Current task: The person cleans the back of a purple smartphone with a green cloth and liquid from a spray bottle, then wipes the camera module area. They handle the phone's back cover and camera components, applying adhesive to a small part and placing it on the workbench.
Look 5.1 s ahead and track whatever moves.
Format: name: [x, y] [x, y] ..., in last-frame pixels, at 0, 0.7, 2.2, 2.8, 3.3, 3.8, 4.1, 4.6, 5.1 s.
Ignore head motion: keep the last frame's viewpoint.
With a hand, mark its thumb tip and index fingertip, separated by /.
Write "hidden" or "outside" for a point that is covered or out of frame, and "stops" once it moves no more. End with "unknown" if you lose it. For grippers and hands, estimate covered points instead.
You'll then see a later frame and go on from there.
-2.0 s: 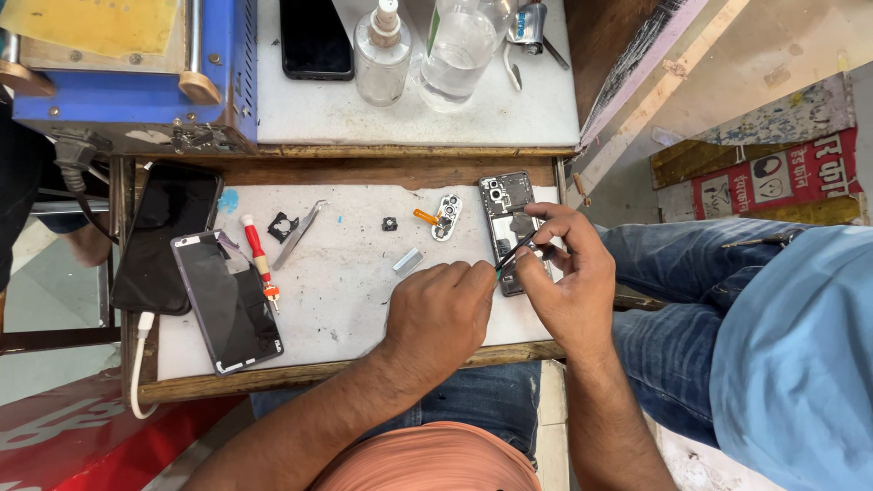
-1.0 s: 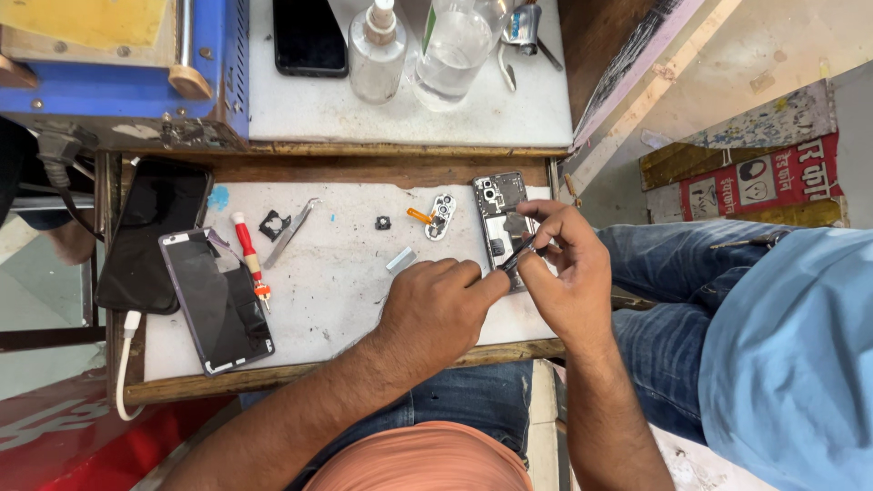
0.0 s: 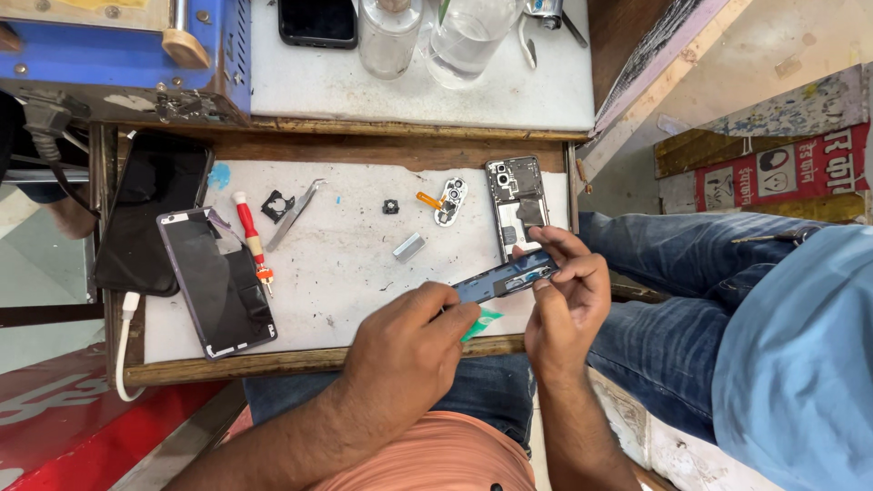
purple phone back cover: [491, 284] [466, 282] [471, 277] [464, 284] [462, 286] [464, 284] [482, 271] [490, 268] [473, 263]
thin green plastic pry card: [480, 322] [477, 301] [487, 298] [470, 309] [477, 317] [477, 310] [513, 290] [502, 260] [492, 244]
purple camera lens cover: [527, 278] [494, 281] [493, 276] [487, 282] [488, 284] [489, 283] hidden hidden hidden
left hand: [462, 337]/[473, 310] [459, 317]/[463, 297] [458, 309]/[457, 308] [447, 323]/[446, 321] [453, 328]/[456, 326] [455, 320]/[458, 314] [485, 302]/[493, 287] [487, 263]/[491, 249] [476, 246]/[482, 235]
right hand: [539, 282]/[559, 277] [506, 280]/[522, 272] [502, 276]/[517, 270] [503, 282]/[518, 274] [507, 285]/[521, 279] [509, 283]/[518, 278] [520, 285]/[512, 281] [485, 279]/[515, 255] [495, 265]/[515, 213]

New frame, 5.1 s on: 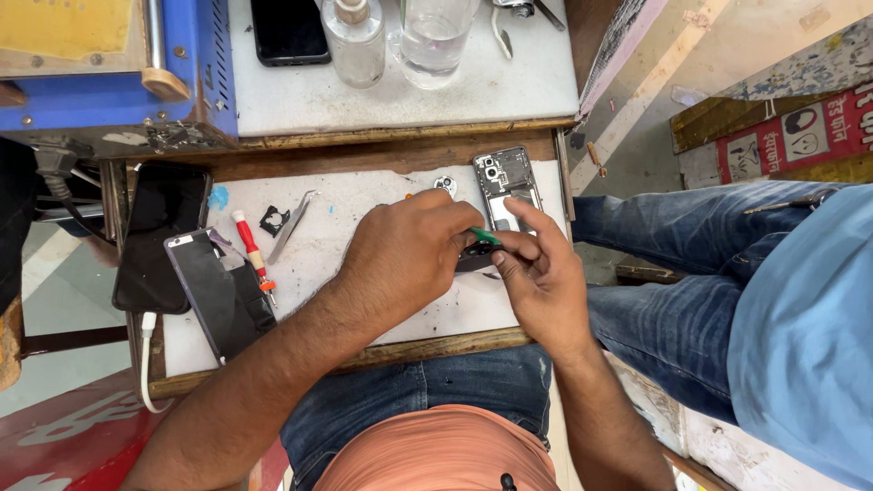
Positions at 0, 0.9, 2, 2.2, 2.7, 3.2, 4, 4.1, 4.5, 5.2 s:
purple phone back cover: [472, 258] [453, 282] [493, 305] [512, 316] [515, 317] [515, 316] [481, 280] [478, 277] [461, 272] [459, 279]
thin green plastic pry card: [484, 237] [423, 214] [462, 231] [479, 237] [481, 238] [482, 239] [474, 213] [471, 213] [432, 225] [431, 220]
large clear plastic bottle with green label: [436, 34] [436, 34] [413, 311] [424, 313] [425, 300] [425, 301] [446, 12] stops
purple camera lens cover: hidden [447, 240] [485, 257] [504, 265] [507, 267] [508, 267] [490, 243] [488, 240] [454, 249] [448, 254]
left hand: [469, 241]/[474, 230] [398, 151]/[379, 127] [429, 325]/[449, 244] [440, 320]/[469, 242] [440, 308]/[465, 233] [441, 310]/[466, 236] unknown
right hand: [494, 258]/[509, 205] [479, 223]/[458, 206] [505, 238]/[491, 200] [528, 244]/[511, 203] [533, 245]/[518, 205] [535, 246]/[523, 204] [522, 230]/[527, 187] [519, 227]/[524, 186] [490, 236]/[493, 199] [489, 235]/[491, 191]

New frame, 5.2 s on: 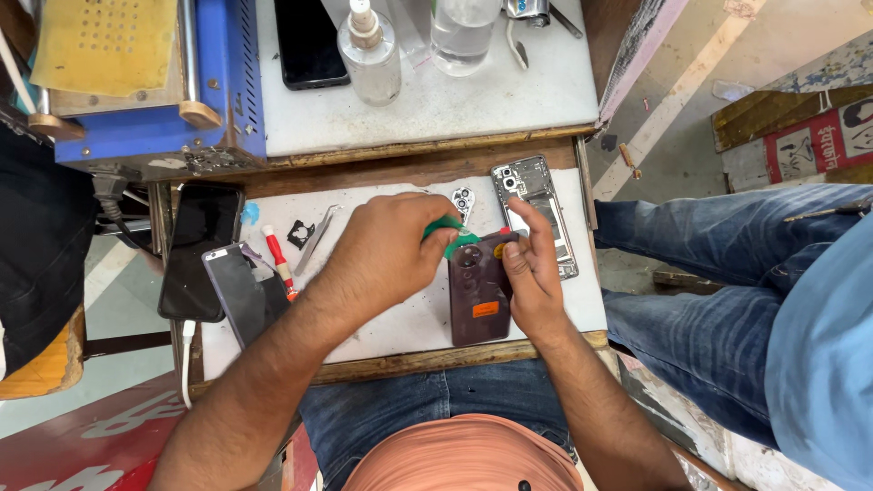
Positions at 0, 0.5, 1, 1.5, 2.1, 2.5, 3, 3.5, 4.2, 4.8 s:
purple phone back cover: [480, 291] [467, 286] [466, 286] [468, 284] [475, 276] [483, 278] [514, 274] [524, 276] [528, 276] [477, 297]
thin green plastic pry card: [450, 233] [429, 227] [445, 216] [427, 219] [442, 211] [458, 244] [509, 271] [525, 274] [536, 284] [449, 317]
purple camera lens cover: [469, 266] [449, 258] [448, 258] [450, 256] [467, 247] [490, 253] hidden hidden [557, 263] [513, 289]
left hand: [453, 234]/[450, 222] [437, 231]/[436, 220] [446, 224]/[444, 214] [435, 228]/[434, 216] [451, 218]/[450, 204] [474, 248]/[471, 230] [503, 287]/[500, 270] [510, 299]/[511, 279] [525, 304]/[511, 310] [441, 346]/[434, 328]
right hand: [510, 246]/[512, 203] [472, 266]/[469, 214] [471, 265]/[469, 212] [475, 262]/[472, 210] [489, 256]/[489, 201] [512, 247]/[528, 187] [537, 255]/[546, 219] [553, 247]/[565, 232] [569, 252]/[587, 244] [532, 286]/[546, 279]

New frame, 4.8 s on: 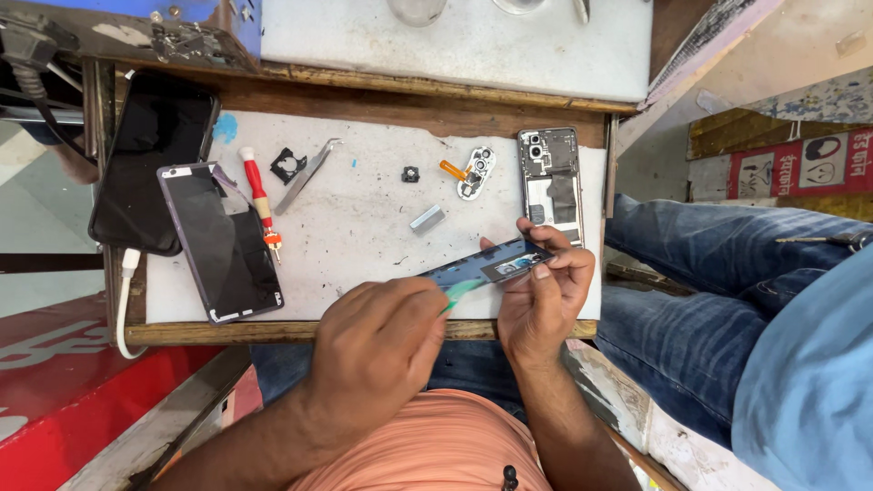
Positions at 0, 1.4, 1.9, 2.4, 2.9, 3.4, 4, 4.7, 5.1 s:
purple phone back cover: [475, 269] [464, 263] [473, 251] [460, 233] [461, 237] [467, 236] [468, 239] [473, 248] [467, 256]
thin green plastic pry card: [461, 291] [477, 291] [469, 258] [455, 239] [458, 240] [466, 240] [465, 243] [470, 254] [475, 257]
purple camera lens cover: [514, 266] [500, 264] [492, 252] [484, 231] [479, 235] [486, 236] [486, 237] [488, 246] [492, 256]
left hand: [445, 320]/[444, 301] [463, 295]/[470, 282] [447, 280]/[456, 259] [439, 245]/[442, 237] [442, 247]/[441, 239] [454, 247]/[451, 240] [453, 252]/[448, 245] [458, 265]/[454, 258] [458, 290]/[458, 283]
right hand: [536, 266]/[551, 262] [517, 264]/[535, 262] [513, 248]/[528, 245] [508, 234]/[519, 226] [499, 232]/[515, 228] [507, 231]/[523, 229] [507, 231]/[521, 229] [510, 240]/[521, 229] [512, 254]/[525, 244]

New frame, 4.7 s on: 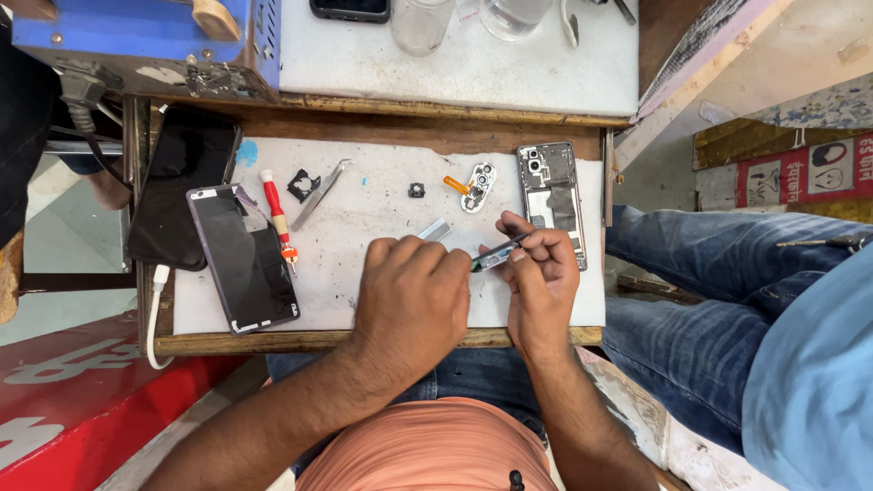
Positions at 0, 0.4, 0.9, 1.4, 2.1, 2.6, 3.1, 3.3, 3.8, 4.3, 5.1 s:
purple phone back cover: [480, 261] [474, 268] [473, 268] [478, 264] [465, 250] [435, 259] [437, 257] [459, 255] [460, 252] [439, 255] [446, 270]
thin green plastic pry card: [476, 266] [482, 269] [488, 272] [488, 270] [496, 263] [373, 196] [342, 145] [320, 149] stops
purple camera lens cover: [495, 259] [499, 268] [500, 269] [498, 266] [498, 261] [483, 247] [485, 248] [486, 250] [486, 254] [470, 142] [514, 75]
left hand: [466, 277]/[462, 270] [466, 301]/[466, 294] [469, 298]/[469, 291] [470, 288]/[468, 284] [476, 278]/[473, 277] [373, 206]/[365, 192] [358, 166]/[347, 130] [442, 255]/[457, 233] [455, 259]/[460, 248] [450, 162]/[447, 150] [402, 235]/[397, 208]
right hand: [516, 252]/[526, 242] [518, 266]/[530, 256] [518, 266]/[527, 256] [515, 265]/[523, 251] [510, 273]/[519, 240] [503, 265]/[515, 245] [504, 267]/[516, 244] [506, 267]/[516, 242] [507, 262]/[512, 236] [506, 264]/[514, 233] [518, 261]/[525, 231]

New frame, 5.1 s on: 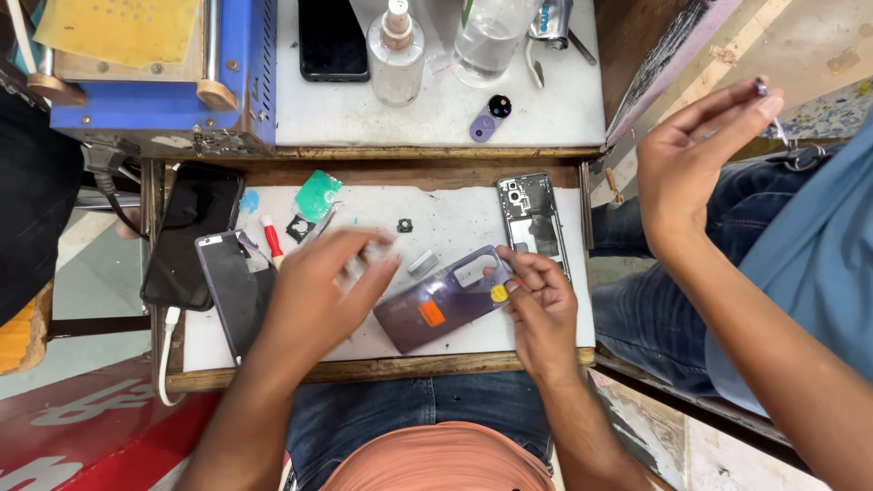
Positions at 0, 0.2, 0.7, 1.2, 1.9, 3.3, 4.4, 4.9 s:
purple phone back cover: [443, 299] [479, 314] [503, 293] [479, 300] [457, 294] [449, 347] [453, 332] [456, 328]
left hand: [395, 269]/[390, 243] [361, 399]/[356, 390] [327, 398]/[289, 393] [442, 334]/[441, 315] [436, 320]/[435, 304] [476, 231]/[475, 190] [391, 195]/[378, 184] [501, 239]/[496, 205]
right hand: [512, 287]/[517, 257] [523, 267]/[525, 239] [531, 233]/[534, 207] [526, 246]/[535, 218] [471, 289]/[457, 250] [466, 319]/[460, 262] [473, 315]/[460, 263] [478, 309]/[467, 258]

